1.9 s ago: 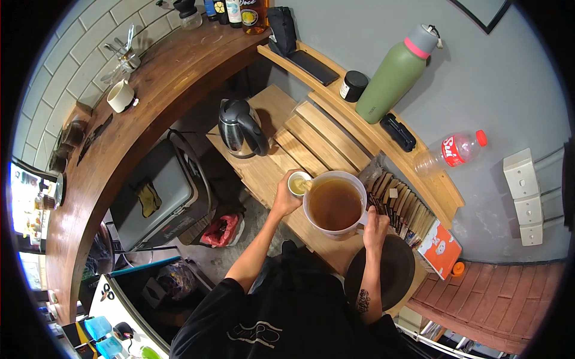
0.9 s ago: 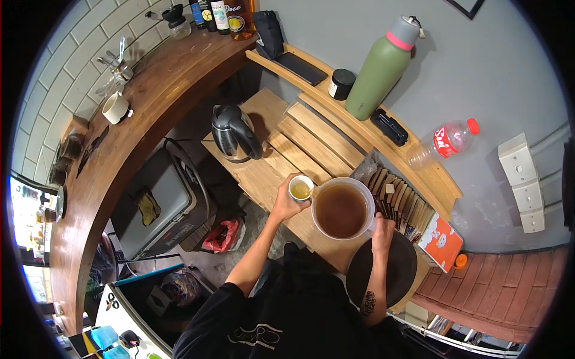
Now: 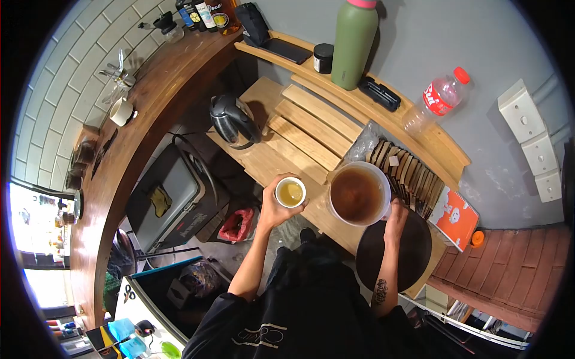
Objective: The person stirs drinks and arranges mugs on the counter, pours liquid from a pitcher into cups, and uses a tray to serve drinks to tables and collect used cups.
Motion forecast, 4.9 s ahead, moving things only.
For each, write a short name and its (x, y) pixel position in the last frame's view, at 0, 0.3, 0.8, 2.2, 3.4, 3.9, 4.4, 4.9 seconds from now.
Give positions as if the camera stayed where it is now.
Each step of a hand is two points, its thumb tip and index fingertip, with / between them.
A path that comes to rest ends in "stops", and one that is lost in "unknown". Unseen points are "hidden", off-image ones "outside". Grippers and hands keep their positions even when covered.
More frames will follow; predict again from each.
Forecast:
teal cup with white interior: (290, 193) (295, 221) (347, 281) (398, 248) outside outside outside outside
round dark brown serving tray: (394, 252) (394, 252) (394, 252) (393, 254) outside outside outside outside
left hand: (306, 201)/(297, 180) (311, 232)/(303, 209) (356, 293)/(357, 273) (384, 229)/(396, 214) outside outside outside outside
right hand: (396, 199)/(389, 209) (397, 202)/(388, 208) (390, 283)/(393, 279) (401, 286)/(406, 286) outside outside outside outside

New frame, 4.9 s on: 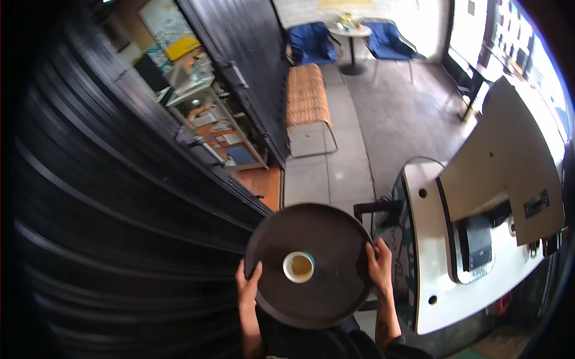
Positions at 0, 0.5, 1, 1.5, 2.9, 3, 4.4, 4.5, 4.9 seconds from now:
teal cup with white interior: (298, 267) (323, 171) (362, 100) (411, 80) (511, 91) (514, 91) (537, 111) stops
round dark brown serving tray: (310, 266) (332, 173) (366, 98) (412, 78) (509, 87) (512, 88) (537, 109) stops
left hand: (261, 264)/(257, 256) (293, 154)/(292, 150) (344, 79)/(345, 78) (394, 60)/(394, 62) (495, 70)/(498, 74) (499, 71)/(502, 76) (529, 93)/(529, 93) stops
right hand: (368, 247)/(372, 254) (387, 178)/(387, 186) (406, 120)/(404, 125) (442, 99)/(439, 101) (523, 106)/(521, 106) (526, 107)/(524, 107) (552, 124)/(558, 129) (551, 125)/(557, 129) (553, 130)/(558, 134)

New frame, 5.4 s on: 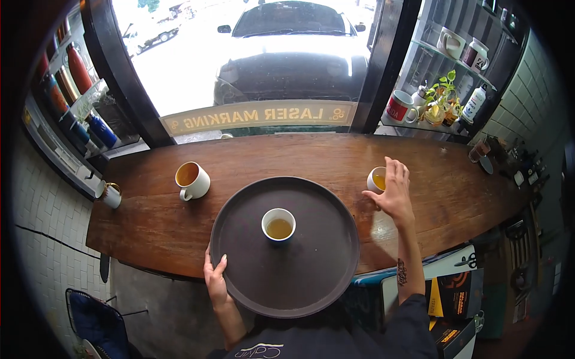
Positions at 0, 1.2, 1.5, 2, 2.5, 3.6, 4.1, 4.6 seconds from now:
teal cup with white interior: (279, 225) (333, 166) stops
round dark brown serving tray: (285, 247) (284, 246) (284, 246) (285, 246) (288, 263) outside (135, 341) (142, 331)
white mug with wooden handle: (378, 180) (381, 182) (381, 182) (381, 183) (381, 184) outside (119, 338) (125, 302)
left hand: (225, 257)/(217, 239) (221, 257)/(217, 237) (221, 256)/(217, 238) (223, 258)/(222, 242) (229, 286)/(233, 277) outside outside (135, 351)/(139, 347)
right hand: (366, 193)/(387, 159) (321, 172)/(338, 151) (319, 174)/(336, 152) (389, 198)/(391, 199) (390, 193)/(381, 203) outside (121, 338)/(130, 342) (128, 304)/(132, 309)

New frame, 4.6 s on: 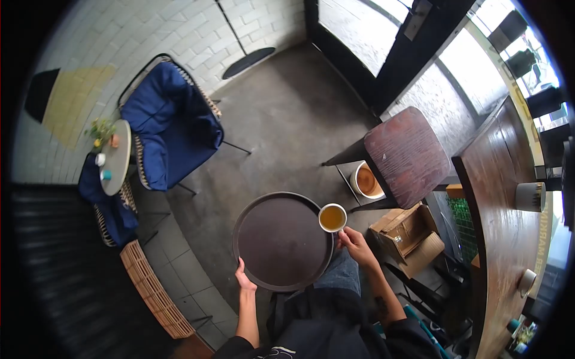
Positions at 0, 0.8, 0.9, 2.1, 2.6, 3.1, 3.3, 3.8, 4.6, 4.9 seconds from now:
round dark brown serving tray: (284, 241) (316, 238) (317, 239) (306, 220) (252, 224) (165, 259) (146, 275) (120, 291) outside outside
white mug with wooden handle: (332, 218) (370, 184) (371, 184) (312, 210) (237, 237) (166, 261) (147, 276) (122, 294) outside outside
left hand: (239, 258)/(249, 251) (279, 247)/(287, 245) (281, 248)/(288, 246) (267, 240)/(277, 233) (231, 274)/(234, 259) (171, 306)/(171, 293) (161, 315)/(160, 304) (146, 322)/(144, 314) outside outside
right hand: (340, 232)/(338, 240) (372, 182)/(373, 184) (373, 179)/(375, 181) (322, 217)/(326, 224) (248, 235)/(257, 235) (143, 217)/(145, 208) (129, 234)/(137, 223) (98, 263)/(102, 258) outside/(145, 358) outside

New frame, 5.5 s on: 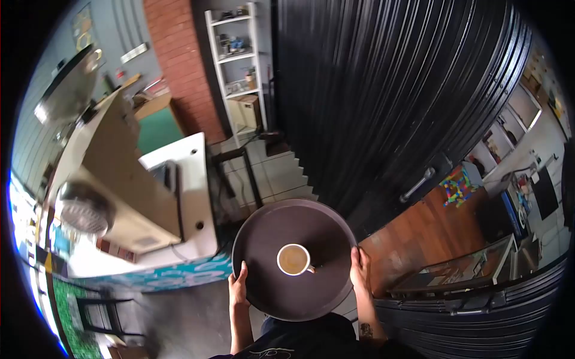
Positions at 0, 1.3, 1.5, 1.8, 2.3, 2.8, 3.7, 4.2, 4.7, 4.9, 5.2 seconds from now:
round dark brown serving tray: (296, 259) (238, 105) (213, 101) (181, 107) (150, 109) (146, 117) (151, 110) stops
white mug with wooden handle: (294, 259) (238, 100) (213, 97) (182, 104) (150, 110) (146, 115) (148, 105) (149, 106) (132, 116) (122, 129) (120, 147)
left hand: (243, 263)/(243, 266) (213, 114)/(217, 116) (195, 111)/(198, 113) (168, 117)/(171, 119) (141, 121)/(144, 122) (131, 127)/(135, 129) (138, 120)/(140, 127) (137, 117)/(139, 126) (124, 125)/(125, 129) (123, 127)/(119, 133) (123, 138)/(114, 150)
right hand: (355, 248)/(353, 254) (260, 84)/(260, 90) (232, 80)/(232, 85) (193, 89)/(196, 93) (159, 97)/(161, 99) (160, 104)/(162, 104) (151, 104)/(152, 103) (152, 105)/(153, 107) (136, 115)/(136, 117) (126, 125)/(129, 126) (124, 141)/(127, 141)

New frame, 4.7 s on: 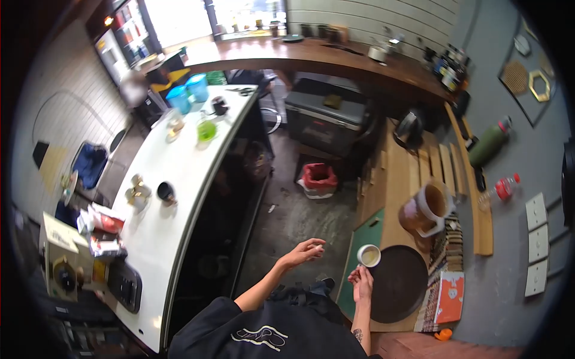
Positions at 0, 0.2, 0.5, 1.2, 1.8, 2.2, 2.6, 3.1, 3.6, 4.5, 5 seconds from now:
white mug with wooden handle: (368, 256) (304, 242) (193, 256) (146, 226) (133, 224) (131, 221) (128, 217) stops
left hand: (319, 247)/(323, 244) (284, 256)/(285, 239) (198, 269)/(185, 244) (156, 230)/(143, 223) (142, 224)/(129, 222) (140, 221)/(124, 222) (136, 218)/(124, 219) (136, 218)/(122, 217) (130, 216)/(121, 218) (163, 195)/(148, 187) (167, 192)/(150, 186)
right hand: (362, 268)/(357, 269) (306, 258)/(302, 263) (205, 266)/(208, 272) (170, 199)/(175, 200) (165, 196)/(170, 200) (164, 196)/(171, 198) (159, 193)/(165, 196) (159, 193)/(165, 195) (159, 193)/(165, 196) (167, 184)/(170, 186) (166, 185)/(166, 181)

